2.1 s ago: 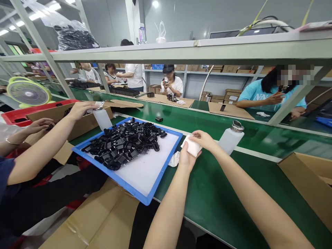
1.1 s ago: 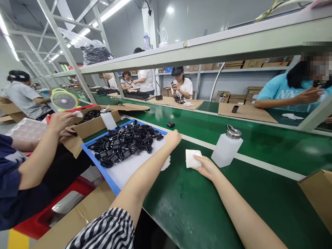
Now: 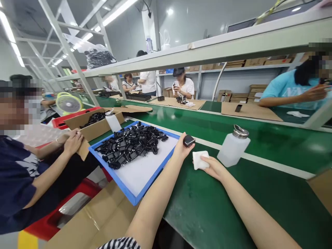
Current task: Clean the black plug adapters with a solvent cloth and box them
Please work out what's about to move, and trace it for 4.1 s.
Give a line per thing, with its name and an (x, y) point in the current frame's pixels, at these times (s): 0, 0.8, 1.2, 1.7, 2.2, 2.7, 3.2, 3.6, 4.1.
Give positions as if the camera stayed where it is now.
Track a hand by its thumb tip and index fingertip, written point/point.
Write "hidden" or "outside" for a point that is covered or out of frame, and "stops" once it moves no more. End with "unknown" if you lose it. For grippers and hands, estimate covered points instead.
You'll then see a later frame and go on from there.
folded white cloth: (200, 160) (194, 154) (193, 163) (204, 159) (203, 151) (198, 157) (205, 155) (202, 171) (203, 171)
black adapter body: (189, 141) (184, 142) (182, 143) (183, 146) (189, 145) (182, 141) (181, 142) (161, 177) (147, 184)
left hand: (186, 132)/(189, 135) (193, 142)/(193, 146) (181, 136)/(187, 142) (185, 136)/(189, 140) (184, 136)/(189, 140) (178, 133)/(181, 136) (178, 130)/(184, 135) (175, 184)/(188, 177) (163, 180)/(168, 180)
right hand: (200, 157)/(198, 155) (196, 159)/(190, 147) (193, 157)/(189, 159) (203, 154)/(200, 155) (203, 151)/(199, 149) (199, 152)/(194, 153) (204, 149)/(201, 153) (196, 160)/(195, 153) (155, 150)/(156, 145)

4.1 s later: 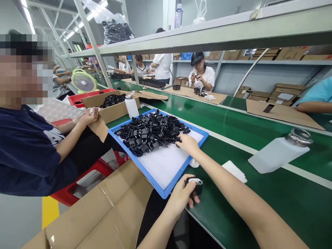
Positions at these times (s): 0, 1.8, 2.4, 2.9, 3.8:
black adapter body: (195, 186) (204, 192) (204, 191) (206, 191) (220, 202)
black plug cover with prongs: (177, 140) (209, 189) (206, 188) (206, 188) (221, 199)
left hand: (196, 179)/(196, 178) (213, 200)/(205, 184) (205, 196)/(200, 181) (204, 198)/(199, 187) (214, 206)/(210, 204)
right hand: (177, 142)/(177, 137) (208, 188)/(202, 181) (211, 193)/(203, 184) (208, 196)/(202, 185) (223, 206)/(222, 205)

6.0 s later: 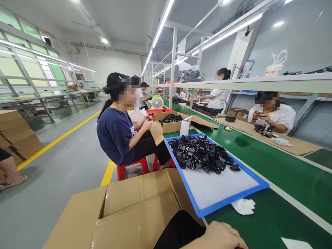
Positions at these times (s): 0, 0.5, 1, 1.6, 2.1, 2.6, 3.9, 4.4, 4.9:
folded white cloth: (296, 244) (296, 244) (296, 244) (296, 244) outside outside outside outside (306, 246)
left hand: outside outside outside (281, 219)/(276, 221) outside/(297, 244) (303, 244)/(299, 247) outside/(290, 240) outside/(305, 239) (301, 224)/(298, 215)

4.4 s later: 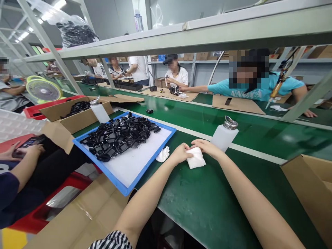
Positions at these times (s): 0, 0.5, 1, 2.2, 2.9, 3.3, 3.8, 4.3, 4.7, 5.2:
folded white cloth: (196, 158) (190, 154) (187, 153) (233, 121) (235, 122) (234, 121) (236, 119) (237, 120) (235, 120) (233, 122)
black adapter body: (149, 111) (149, 111) (149, 111) (149, 111) (185, 119) (188, 113) (198, 175) (189, 184) (190, 184) (191, 187)
left hand: (192, 155)/(189, 151) (187, 145)/(186, 140) (185, 140)/(183, 137) (196, 156)/(196, 159) (186, 122)/(182, 117) (189, 116)/(185, 111) (187, 180)/(192, 166) (182, 188)/(181, 175) (184, 192)/(186, 180) (187, 196)/(191, 180)
right hand: (194, 142)/(191, 145) (189, 145)/(188, 148) (187, 148)/(186, 148) (236, 123)/(232, 120) (237, 122)/(232, 121) (236, 122)/(232, 120) (237, 122)/(234, 119) (237, 122)/(233, 120) (236, 122)/(231, 120) (235, 124)/(231, 122)

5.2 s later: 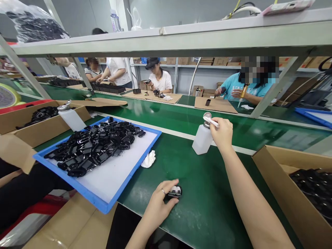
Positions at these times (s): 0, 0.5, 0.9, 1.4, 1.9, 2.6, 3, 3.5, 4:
folded white cloth: (211, 122) (161, 167) (160, 172) (172, 162) (167, 172) (164, 173) (164, 168) (159, 186) (179, 181)
black adapter body: (173, 193) (151, 192) (147, 189) (147, 187) (148, 186) (153, 187) (154, 189) (152, 189) (151, 190)
left hand: (175, 200)/(178, 182) (165, 189)/(157, 176) (162, 188)/(153, 178) (161, 187)/(149, 178) (162, 189)/(150, 180) (165, 190)/(153, 180) (165, 190)/(154, 180) (166, 194)/(155, 181) (160, 190)/(152, 178)
right hand: (213, 124)/(209, 122) (163, 164)/(162, 164) (161, 172)/(159, 172) (170, 158)/(170, 157) (167, 168)/(165, 170) (168, 169)/(164, 171) (166, 164)/(164, 165) (163, 181)/(161, 182) (178, 178)/(178, 182)

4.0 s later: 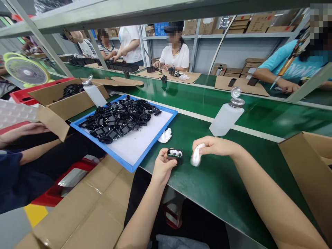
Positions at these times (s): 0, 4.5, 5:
folded white cloth: (197, 155) (177, 153) (177, 153)
black adapter body: (175, 155) (159, 162) (169, 158)
left hand: (178, 161)/(169, 151) (165, 181)/(176, 166) (183, 174)/(170, 148)

